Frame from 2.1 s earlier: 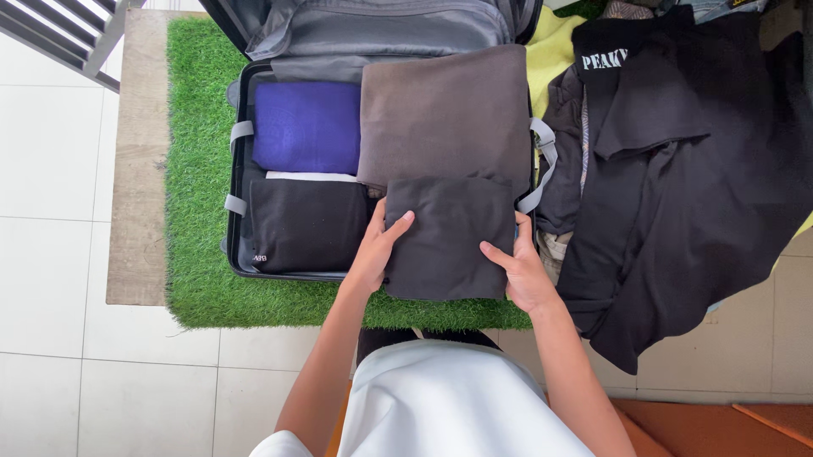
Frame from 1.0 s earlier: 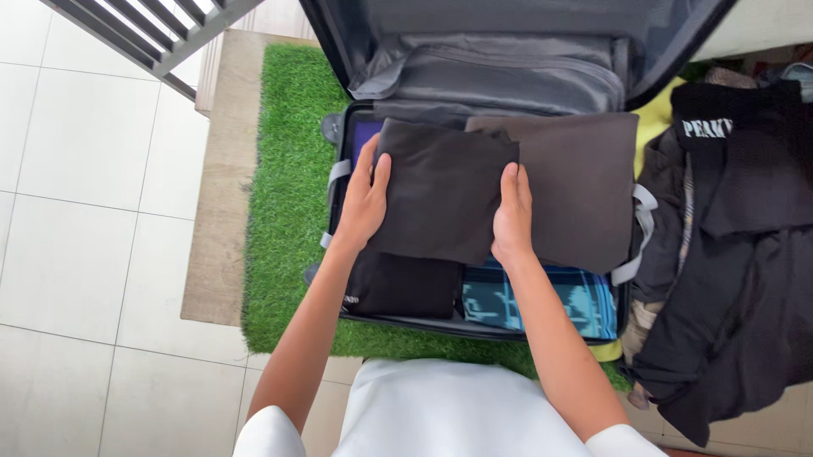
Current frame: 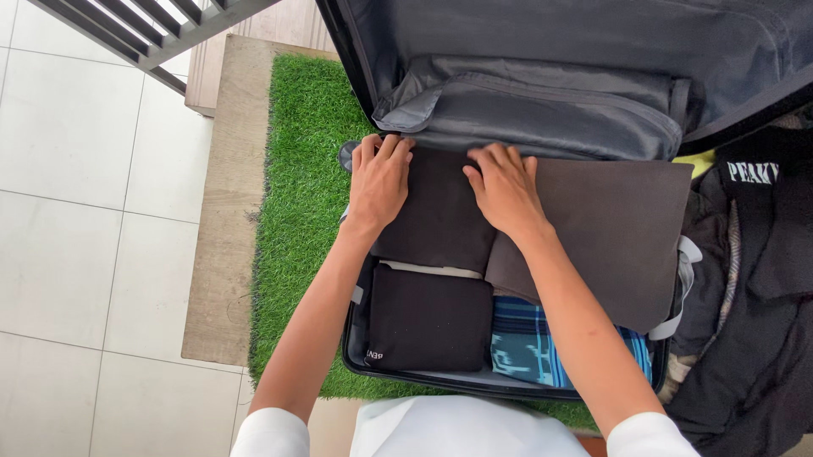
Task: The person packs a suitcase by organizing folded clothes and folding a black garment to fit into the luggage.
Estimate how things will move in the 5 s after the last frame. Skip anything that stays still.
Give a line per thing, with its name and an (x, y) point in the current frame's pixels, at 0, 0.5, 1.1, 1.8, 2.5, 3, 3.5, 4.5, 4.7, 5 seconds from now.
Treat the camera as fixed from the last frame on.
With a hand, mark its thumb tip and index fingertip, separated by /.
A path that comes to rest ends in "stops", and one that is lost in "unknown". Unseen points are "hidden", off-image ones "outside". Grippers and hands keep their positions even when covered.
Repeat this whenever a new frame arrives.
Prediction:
folded charcoal garment: (434, 208) (436, 210) (430, 229) stops
black T-shirt: (780, 311) (780, 311) (780, 311) (780, 311) (780, 311) (780, 311) (780, 311) (780, 311) (780, 311) (741, 332)
left hand: (407, 157)/(410, 136) (398, 157)/(400, 134) (429, 190)/(412, 154) (443, 261)/(436, 254) (529, 363)/(543, 344) (590, 410)/(579, 409) (587, 396)/(573, 401) (763, 428)/(758, 384) (762, 418)/(739, 372) (752, 381)/(705, 349)
right hand: (466, 170)/(471, 156) (482, 183)/(470, 153) (434, 193)/(464, 155) (461, 282)/(462, 274) (531, 379)/(531, 345) (584, 432)/(590, 406) (584, 429)/(588, 406) (729, 417)/(742, 413) (739, 416)/(734, 412) (700, 448)/(690, 454)

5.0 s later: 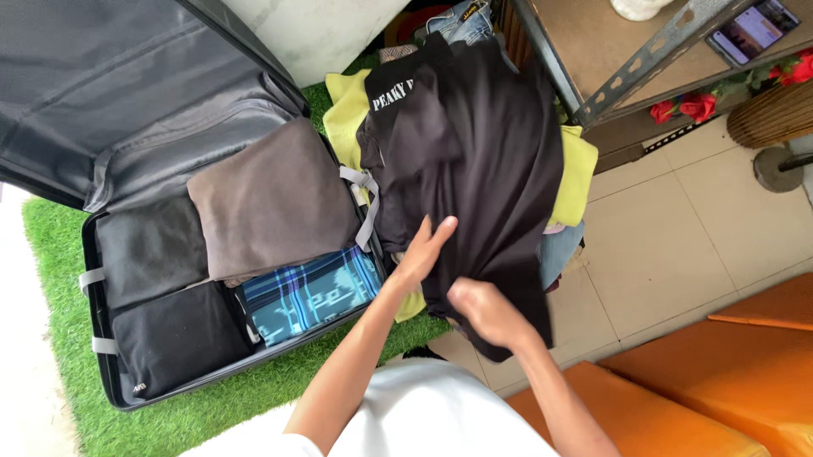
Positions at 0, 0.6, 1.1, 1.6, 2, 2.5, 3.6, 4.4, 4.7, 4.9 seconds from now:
black T-shirt: (485, 197) (467, 214) (452, 245) (453, 255) (443, 267) (372, 252) (258, 304) (233, 299) (231, 300) (238, 295)
left hand: (455, 222)/(445, 223) (421, 263)/(421, 255) (401, 294)/(412, 292) (417, 326)/(417, 308) (334, 300)/(368, 290) (276, 321)/(310, 285) (144, 288)/(101, 276) (89, 259)/(94, 255) (133, 254)/(110, 244) (159, 289)/(119, 272)
right hand: (453, 295)/(461, 306) (463, 292)/(460, 300) (479, 273)/(485, 251) (474, 274)/(461, 257) (473, 255)/(446, 243) (369, 204)/(352, 180) (276, 297)/(294, 281) (234, 266)/(235, 246) (221, 275)/(221, 266) (232, 245)/(228, 239)

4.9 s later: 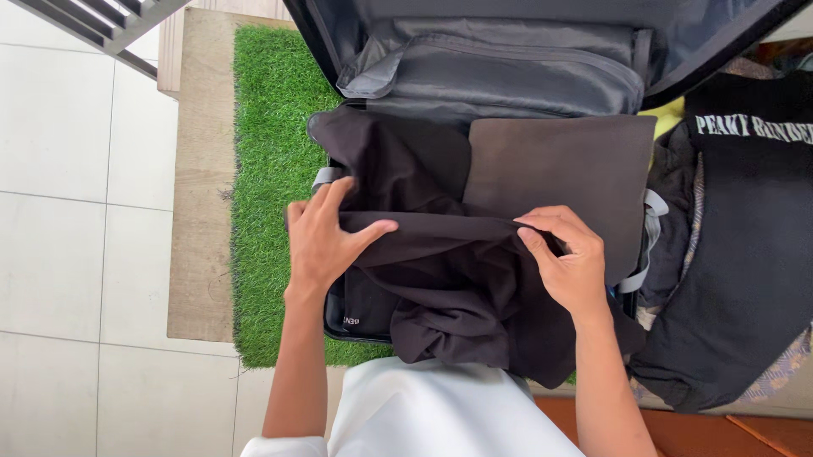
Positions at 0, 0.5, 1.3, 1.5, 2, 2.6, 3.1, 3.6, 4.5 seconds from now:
black T-shirt: (451, 260) (443, 274) (438, 307) (446, 301) (450, 310) (481, 282) (483, 237) (500, 192) (534, 202)
left hand: (393, 227)/(347, 181) (361, 299)/(332, 305) (310, 248)/(314, 242) (314, 242)/(345, 222) (370, 259)/(362, 234) (251, 191)/(270, 170) (319, 138)/(298, 98) (362, 142)/(348, 140) (522, 360)/(516, 344)
right hand: (520, 231)/(520, 222) (501, 306)/(507, 280) (525, 307)/(531, 304) (537, 288)/(537, 285) (542, 350)/(557, 312) (659, 344)/(667, 337) (687, 169)/(709, 167) (650, 167)/(683, 148) (558, 301)/(538, 298)

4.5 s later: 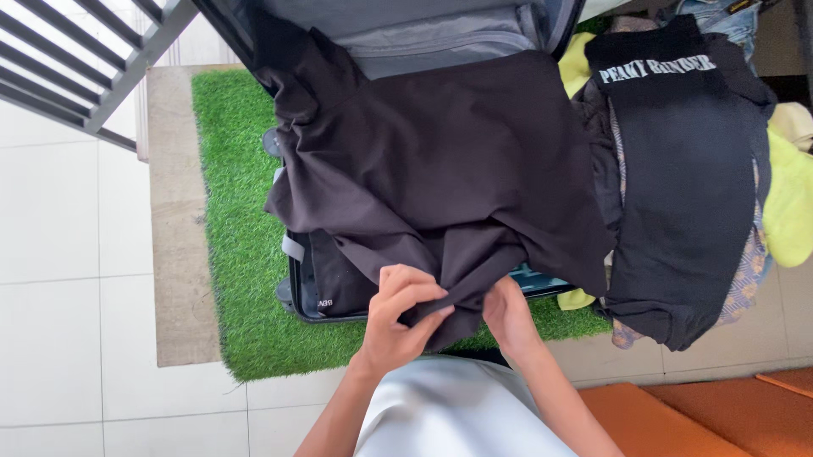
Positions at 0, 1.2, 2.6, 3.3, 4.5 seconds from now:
black T-shirt: (445, 178) (427, 185) (441, 217) (439, 210) (439, 206)
left hand: (450, 308)/(441, 294) (260, 278)/(286, 248) (262, 337)/(252, 326) (295, 380)/(303, 361) (438, 344)/(460, 330)
right hand: (500, 269)/(483, 271) (530, 262)/(516, 229) (567, 321)/(585, 301) (511, 341)/(498, 330) (643, 332)/(617, 302)

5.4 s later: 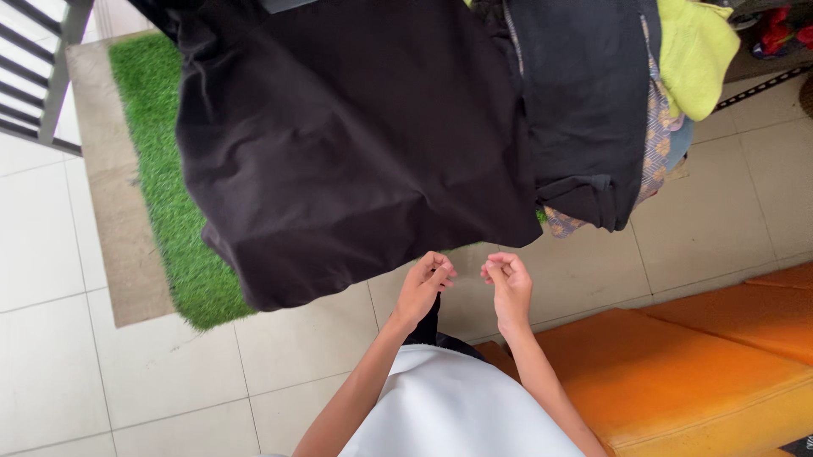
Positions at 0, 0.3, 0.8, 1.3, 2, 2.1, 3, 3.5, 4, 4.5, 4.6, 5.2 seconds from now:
black T-shirt: (356, 140) (356, 140) (356, 140) (330, 141) (344, 118) (345, 121) (358, 89) (365, 104) (373, 114) (378, 119) (378, 119) (385, 131)
left hand: (446, 265)/(450, 270) (462, 212)/(462, 215) (444, 97)/(445, 93) (444, 100)/(446, 102) outside outside (490, 78)/(500, 70) (514, 152)/(516, 145) (481, 191)/(481, 188) (385, 252)/(383, 244) (368, 267)/(362, 256) (302, 301)/(300, 299)
right hand: (489, 263)/(489, 259) (485, 216)/(485, 213) (493, 126)/(496, 106) (472, 109)/(490, 99) (475, 33)/(483, 11) (469, 18)/outside (519, 104)/(538, 79) (553, 156)/(557, 162) (566, 178)/(577, 175) (519, 260)/(525, 245) (498, 272)/(501, 261) (379, 297)/(387, 276)

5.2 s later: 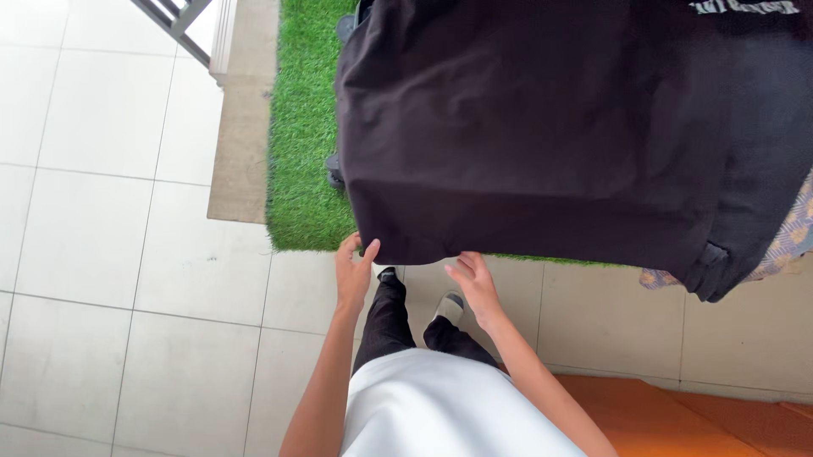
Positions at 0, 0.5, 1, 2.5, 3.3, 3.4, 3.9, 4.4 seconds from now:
black T-shirt: (527, 114) (521, 112) (513, 120) (493, 66) (502, 68) (508, 81) (495, 55) (505, 69)
left hand: (377, 241)/(371, 239) (363, 252)/(358, 239) (343, 172)/(337, 159) (366, 34)/(357, 19) outside (372, 5)/outside (368, 9)/outside (346, 46)/(366, 66)
right hand: (449, 268)/(459, 252) (441, 272)/(448, 290) (422, 284)/(437, 296) (429, 33)/(432, 15) outside outside outside outside

